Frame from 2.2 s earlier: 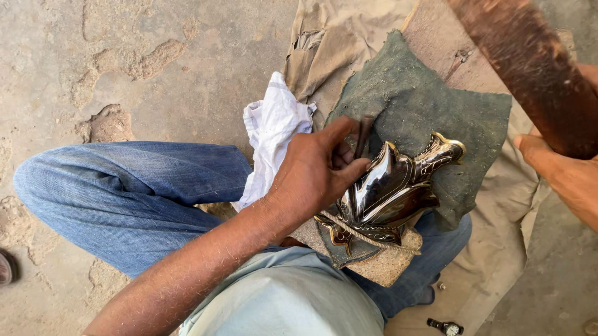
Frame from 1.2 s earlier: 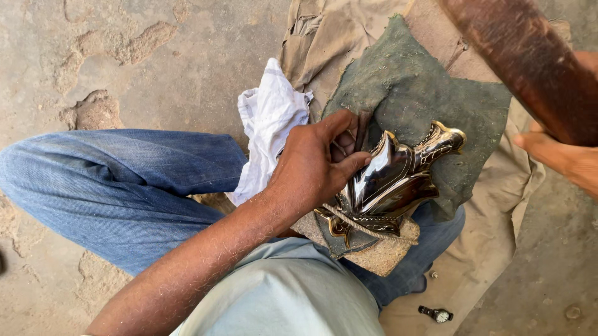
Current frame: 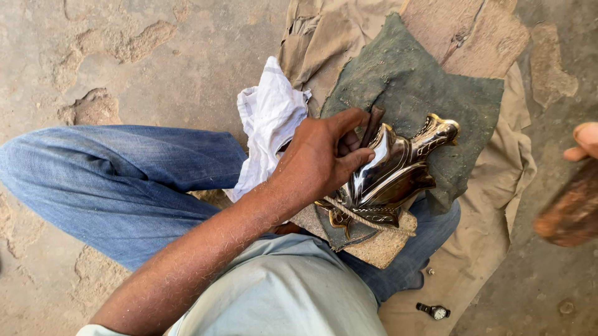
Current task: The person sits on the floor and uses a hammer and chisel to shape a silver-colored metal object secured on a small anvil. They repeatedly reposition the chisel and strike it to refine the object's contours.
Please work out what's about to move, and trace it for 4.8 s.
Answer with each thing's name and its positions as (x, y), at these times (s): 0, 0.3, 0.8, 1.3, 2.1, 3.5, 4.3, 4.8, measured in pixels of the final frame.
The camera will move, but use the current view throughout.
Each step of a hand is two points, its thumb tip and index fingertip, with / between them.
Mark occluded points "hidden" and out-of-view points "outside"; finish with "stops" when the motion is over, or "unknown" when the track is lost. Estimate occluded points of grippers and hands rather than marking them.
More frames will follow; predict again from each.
wooden mallet stick: (575, 205) (555, 60) (486, 130) (474, 131) (453, 116) (493, 115) (492, 153) (497, 159)
small dark metal chisel: (368, 133) (364, 136) (368, 137) (368, 143) (367, 141) (365, 149) (370, 153) (369, 162)
left hand: (371, 156)/(366, 129) (373, 158)/(355, 141) (372, 161)/(367, 129) (372, 164)/(366, 139) (372, 166)/(370, 134) (373, 175)/(368, 142) (372, 177)/(366, 148) (374, 186)/(379, 150)
right hand: (548, 148)/(559, 144) (545, 142)/(536, 121) (525, 167)/(516, 126) (509, 145)/(508, 91) (500, 184)/(503, 135) (526, 185)/(526, 155) (527, 186)/(526, 153) (524, 205)/(523, 176)

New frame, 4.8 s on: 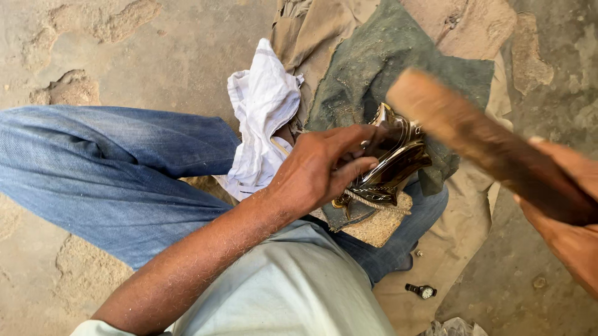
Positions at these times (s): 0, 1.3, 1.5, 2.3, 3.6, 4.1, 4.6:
wooden mallet stick: (491, 149) (535, 127) (482, 155) (516, 200) (510, 231) (433, 204) (439, 200)
small dark metal chisel: (372, 145) (372, 155) (377, 152) (376, 171) (390, 193) (343, 197) (341, 189)
left hand: (377, 168)/(382, 132) (378, 175)/(375, 148) (378, 178)/(377, 148) (377, 186)/(380, 168) (376, 199)/(390, 183) (309, 209)/(351, 193) (320, 202)/(351, 178)
right hand: (517, 193)/(515, 166) (558, 224)/(555, 197) (541, 218)/(553, 191) (519, 237)/(548, 223) (493, 241)/(511, 231) (367, 233)/(388, 218) (367, 233)/(389, 218)

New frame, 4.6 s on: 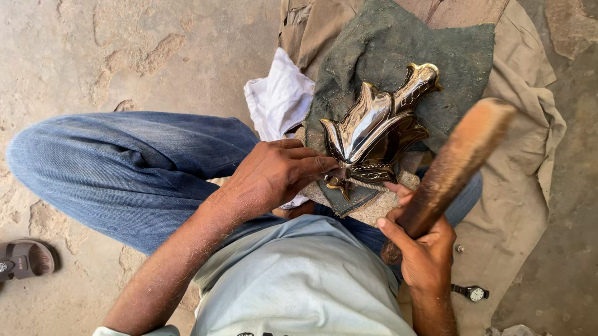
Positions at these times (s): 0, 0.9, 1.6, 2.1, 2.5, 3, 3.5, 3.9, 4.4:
wooden mallet stick: (448, 175) (468, 205) (464, 276) (483, 205) (489, 186) (512, 188) (463, 190) (498, 182) (517, 193)
small dark metal chisel: (335, 175) (376, 173) (372, 74) (471, 93) (481, 95) (482, 111) (475, 110) hidden hidden
left hand: (318, 191)/(341, 162) (359, 179)/(378, 160) (376, 103)/(379, 75) (450, 107)/(486, 79) (456, 106)/(505, 82) (448, 117)/(468, 109) (443, 116)/(458, 110) (446, 125)/(461, 111) (443, 116)/(462, 99)
right hand: (380, 221)/(398, 203) (484, 247)/(511, 230) (420, 263)/(442, 254) (436, 225)/(460, 209) (438, 203)/(460, 183) (448, 212)/(474, 192) (436, 220)/(447, 202) (448, 209)/(470, 187) (467, 212)/(490, 193)

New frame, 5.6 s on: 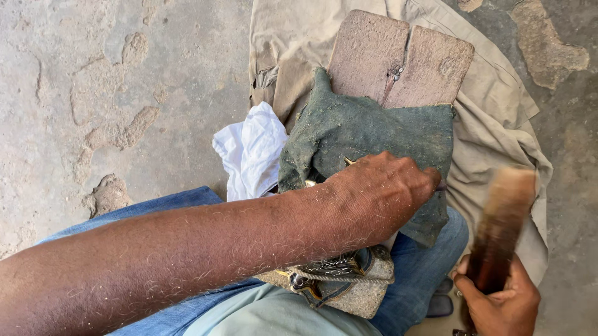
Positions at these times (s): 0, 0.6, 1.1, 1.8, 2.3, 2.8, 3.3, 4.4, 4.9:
wooden mallet stick: (495, 238) (498, 223) (553, 225) (574, 242) (595, 269) (519, 214) (587, 269) outside outside
small dark metal chisel: (437, 186) (438, 182) (428, 181) (418, 203) (429, 185) (427, 173) (399, 181) (409, 180) (401, 173)
left hand: (392, 204)/(415, 185) (392, 203)/(419, 177) (391, 195)/(426, 171) (400, 195)/(442, 184) (393, 200)/(434, 170) (395, 188)/(430, 159) (394, 207)/(411, 166) (396, 208)/(416, 166) (394, 200)/(409, 151)
right hand: (458, 277)/(472, 256) (480, 279)/(490, 256) (495, 259)/(517, 233) (511, 282)/(524, 272) (545, 265)/(589, 233) (521, 278)/(522, 245) (528, 276)/(568, 242) (578, 257)/outside (595, 239)/outside

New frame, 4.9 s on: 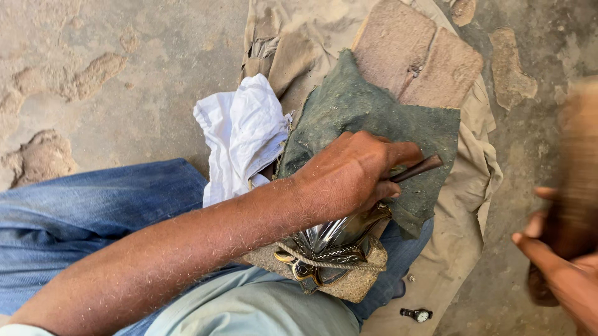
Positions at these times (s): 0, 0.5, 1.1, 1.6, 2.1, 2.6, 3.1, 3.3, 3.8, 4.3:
wooden mallet stick: (572, 201) (526, 200) (592, 182) (579, 265) (584, 244) (576, 264) (563, 203) (552, 273) (541, 205) (438, 22)
small dark metal chisel: (411, 172) (412, 173) (409, 166) (412, 184) (405, 169) (410, 191) (406, 182) (371, 119) (342, 128) (333, 127)
left hand: (400, 197)/(424, 152) (402, 198)/(424, 158) (395, 192)/(412, 150) (397, 204)/(418, 170) (394, 195)/(405, 159) (397, 213)/(421, 176) (394, 210)/(407, 173) (376, 159)/(377, 124) (353, 146)/(336, 129) (349, 145)/(329, 132)
right hand: (520, 238)/(542, 201) (510, 259)/(525, 238) (546, 228)/(556, 200) (543, 249)/(575, 227) (553, 224)/(586, 188) (530, 255)/(551, 241) (526, 247)/(546, 222) (496, 261)/(532, 242) (494, 214)/(518, 194) (471, 93)/(467, 51)

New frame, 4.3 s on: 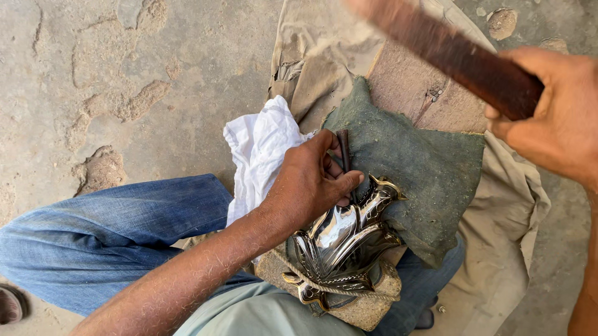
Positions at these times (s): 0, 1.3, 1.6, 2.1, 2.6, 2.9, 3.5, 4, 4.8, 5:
wooden mallet stick: (453, 54) (442, 127) (448, 140) (460, 151) (462, 148) (467, 133) (456, 156) (536, 148) (504, 164) (467, 191)
small dark metal chisel: (346, 159) (367, 164) (369, 167) (376, 170) (374, 174) (367, 176) (371, 183) (383, 191) (384, 200) (385, 201)
left hand: (361, 175)/(342, 163) (373, 187)/(362, 170) (374, 192)/(360, 168) (377, 197)/(368, 169) (376, 199)/(365, 174) (373, 201)/(364, 176) (371, 207)/(359, 183) (381, 215)/(381, 189) (381, 222)/(386, 189) (379, 222)/(387, 191)
right hand: (494, 123)/(487, 81) (500, 173)/(484, 135) (500, 175)/(486, 137) (503, 199)/(478, 162) (508, 200)/(496, 165) (509, 208)/(505, 168) (508, 210)/(496, 177) (497, 230)/(498, 230) (512, 242)/(521, 217) (509, 253)/(518, 232)

